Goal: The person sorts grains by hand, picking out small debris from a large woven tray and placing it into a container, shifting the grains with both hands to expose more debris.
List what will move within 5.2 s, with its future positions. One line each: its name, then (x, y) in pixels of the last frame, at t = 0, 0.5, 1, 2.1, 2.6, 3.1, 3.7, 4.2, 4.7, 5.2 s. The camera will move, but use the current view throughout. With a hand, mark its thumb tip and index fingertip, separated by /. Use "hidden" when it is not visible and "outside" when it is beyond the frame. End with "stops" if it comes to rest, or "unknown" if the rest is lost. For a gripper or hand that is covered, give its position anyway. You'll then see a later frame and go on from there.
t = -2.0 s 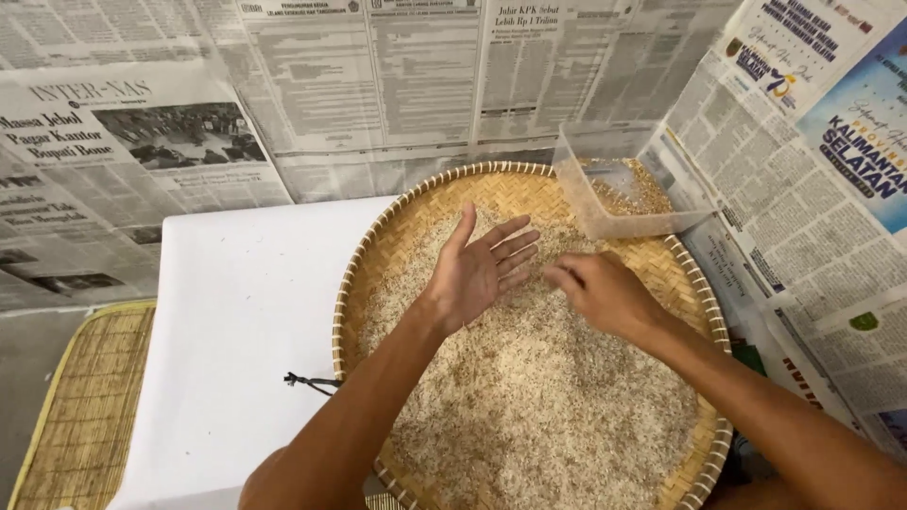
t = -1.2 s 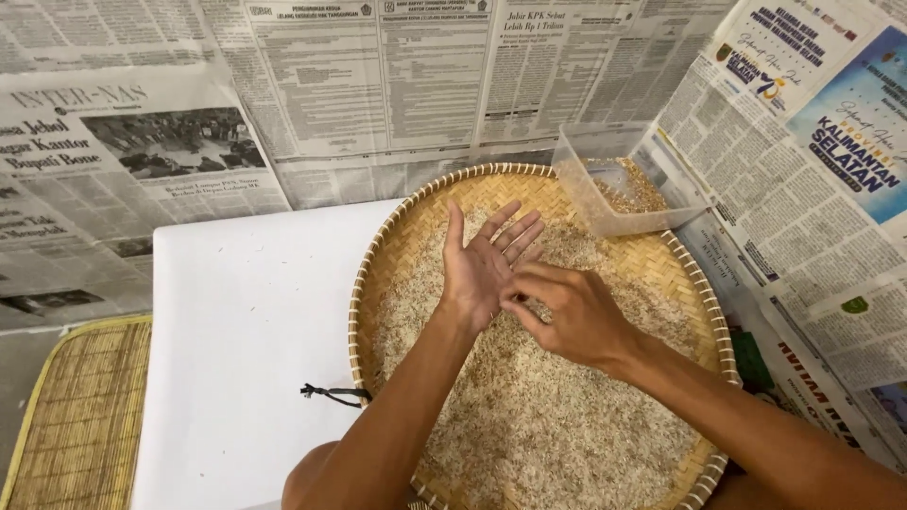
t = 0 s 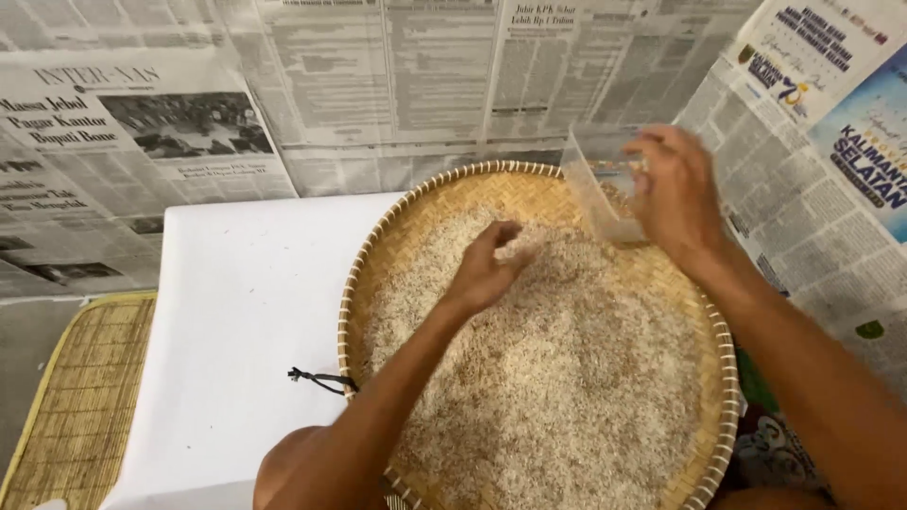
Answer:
pile of rice grains: (531, 366) (524, 350) (530, 345) (530, 362) stops
left hand: (535, 256)/(523, 230) (467, 275)/(434, 230) (551, 242)/(537, 209) (492, 248)/(507, 244) (444, 204)/(509, 214) (452, 204)/(525, 215) (478, 218)/(550, 235) (539, 242)/(531, 237) (618, 438)/(632, 358) (514, 312)/(491, 252)
right hand: (640, 177)/(628, 154) (539, 304)/(559, 266) (583, 271)/(602, 236) (550, 284)/(539, 272) (503, 304)/(492, 284) (507, 289)/(500, 284) (507, 256)/(506, 252) (580, 195)/(581, 191) (572, 241)/(560, 245) (590, 290)/(605, 288)

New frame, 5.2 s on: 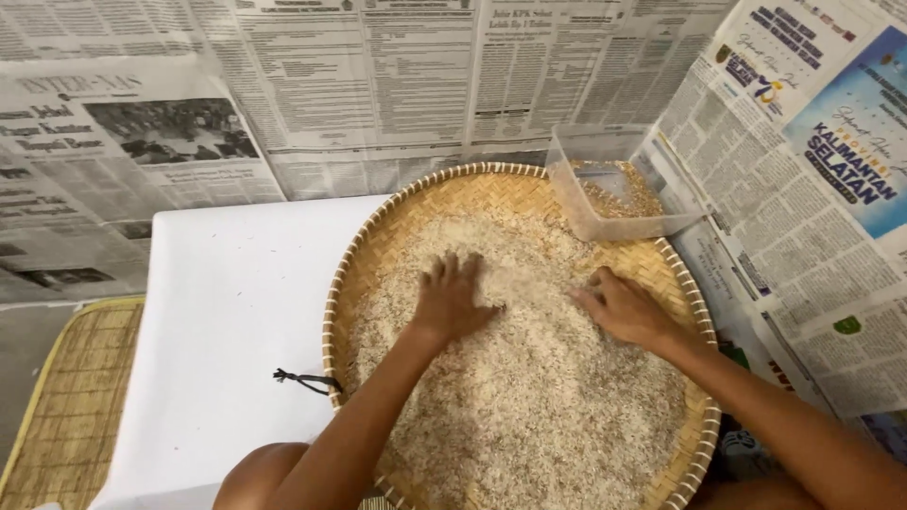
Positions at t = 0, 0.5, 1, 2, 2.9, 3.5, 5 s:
left hand: (500, 315)/(477, 256) (495, 321)/(500, 294) (506, 304)/(503, 297) (436, 226)/(507, 231) (432, 223)/(517, 222) (432, 224)/(512, 221) (441, 236)/(524, 239)
right hand: (575, 293)/(592, 289) (560, 306)/(543, 292) (549, 320)/(552, 336) (504, 295)/(501, 276) (507, 305)/(502, 298) (508, 305)/(506, 304) (490, 293)/(489, 289)

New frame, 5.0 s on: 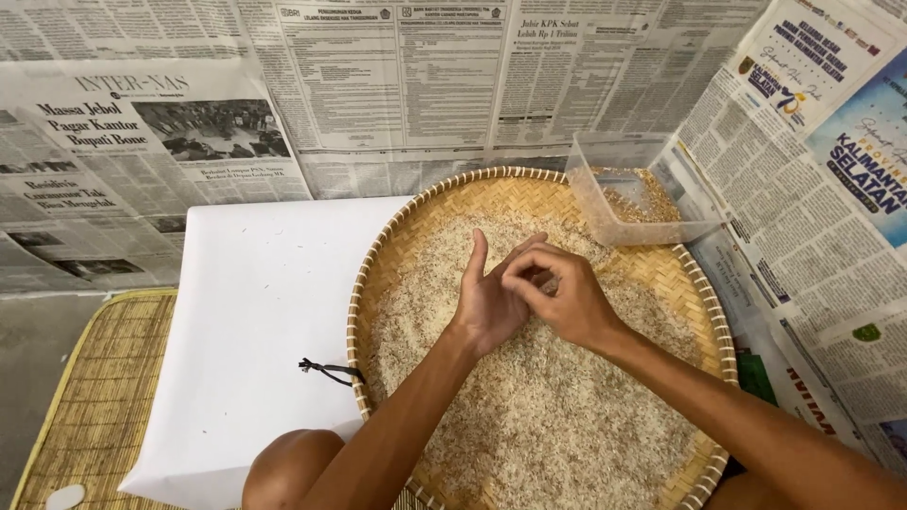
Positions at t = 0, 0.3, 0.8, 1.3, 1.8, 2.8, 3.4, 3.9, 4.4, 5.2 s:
left hand: (468, 227)/(547, 235) (477, 227)/(558, 240) (480, 228)/(563, 250) (528, 235)/(576, 268) (535, 298)/(486, 246) (507, 311)/(506, 292) (533, 247)/(545, 276) (500, 186)/(540, 210) (505, 193)/(570, 222) (504, 193)/(570, 223)
right hand: (513, 285)/(511, 281) (503, 293)/(502, 288) (522, 278)/(520, 274) (523, 279)/(521, 281) (619, 242)/(605, 236) (577, 311)/(570, 314) (563, 298)/(563, 289) (563, 293)/(559, 275) (556, 271)/(536, 255) (568, 266)/(568, 259)

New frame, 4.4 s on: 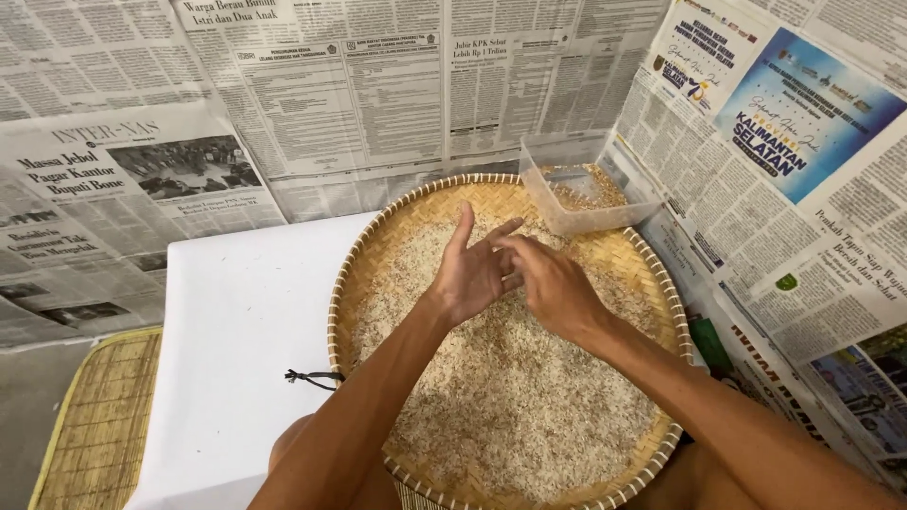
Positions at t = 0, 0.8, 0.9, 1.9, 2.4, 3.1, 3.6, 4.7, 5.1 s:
left hand: (457, 199)/(525, 220) (456, 199)/(525, 220) (456, 200)/(523, 220) (464, 209)/(529, 241) (454, 210)/(501, 226) (482, 235)/(484, 263) (480, 312)/(440, 282) (466, 295)/(479, 266) (511, 309)/(479, 275)
right hand: (513, 264)/(495, 252) (528, 259)/(527, 254) (525, 258)/(522, 254) (529, 243)/(530, 239) (510, 268)/(501, 257) (573, 190)/(549, 180) (547, 327)/(531, 289) (555, 313)/(536, 275) (513, 318)/(531, 281)

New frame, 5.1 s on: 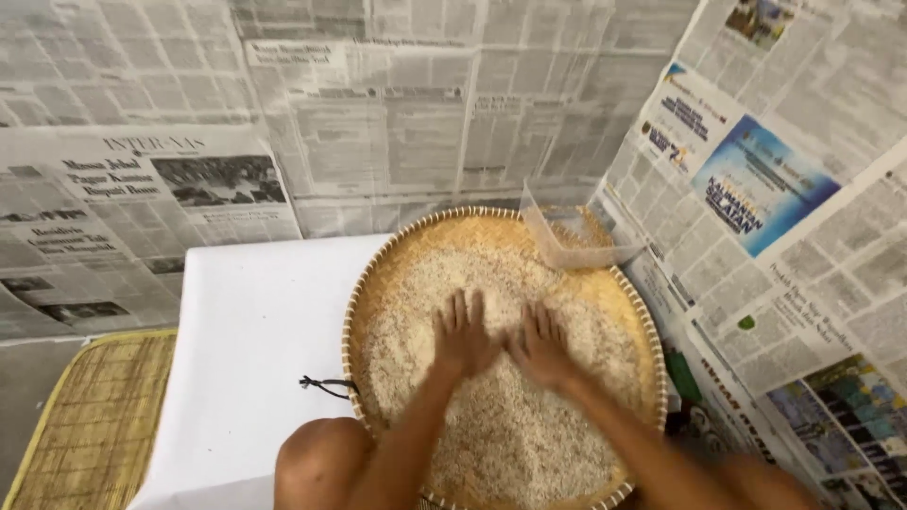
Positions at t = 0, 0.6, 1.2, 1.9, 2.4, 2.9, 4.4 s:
pile of rice grains: (502, 371) (504, 360) (505, 350) (505, 333) (497, 337) stops
left hand: (506, 327)/(477, 296) (510, 326)/(467, 288) (505, 297)/(481, 271) (573, 310)/(549, 279) (474, 319)/(448, 291) (479, 315)/(453, 284) (477, 317)/(461, 296)
right hand: (507, 335)/(522, 304) (506, 332)/(514, 294) (518, 319)/(528, 284) (577, 292)/(557, 278) (503, 308)/(520, 282) (508, 327)/(506, 322) (574, 331)/(560, 286)

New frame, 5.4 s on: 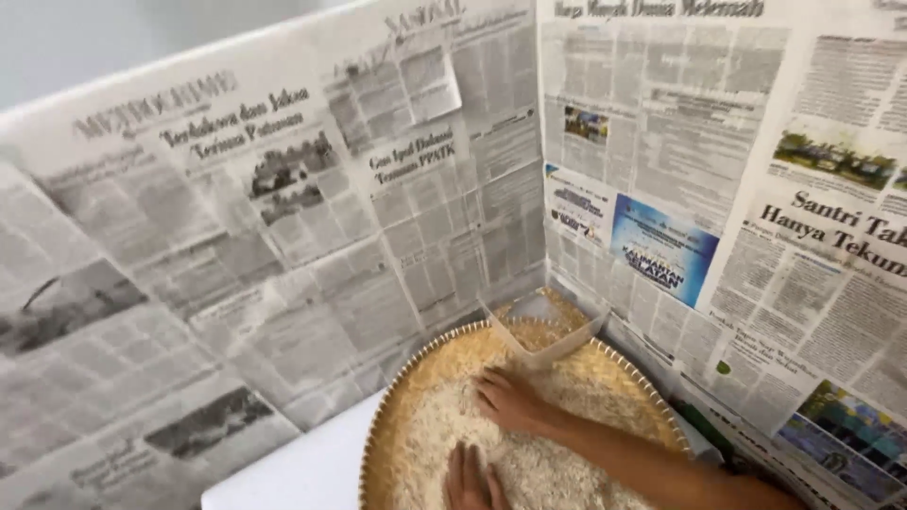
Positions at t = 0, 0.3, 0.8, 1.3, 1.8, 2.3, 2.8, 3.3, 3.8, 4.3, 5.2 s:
pile of rice grains: (517, 460) (526, 439) (522, 476) (526, 479) (524, 483) (524, 483) (524, 483) (524, 483) (524, 483) (519, 482) (527, 479)
left hand: (493, 469)/(474, 450) (500, 446)/(471, 429) (505, 434)/(511, 419) (462, 430)/(489, 438) (462, 428)/(490, 403) (422, 452)/(468, 406) (440, 452)/(484, 408) (447, 451)/(495, 417) (459, 448)/(511, 429) (544, 489)/(516, 446) (472, 479)/(434, 461)
right hand: (476, 398)/(475, 389) (557, 416)/(566, 374) (547, 409)/(527, 405) (536, 386)/(550, 414) (532, 411)/(524, 410) (549, 415)/(537, 415) (522, 426)/(519, 402) (534, 425)/(526, 420) (514, 435)/(512, 431) (550, 320)/(543, 303) (501, 455)/(498, 415)

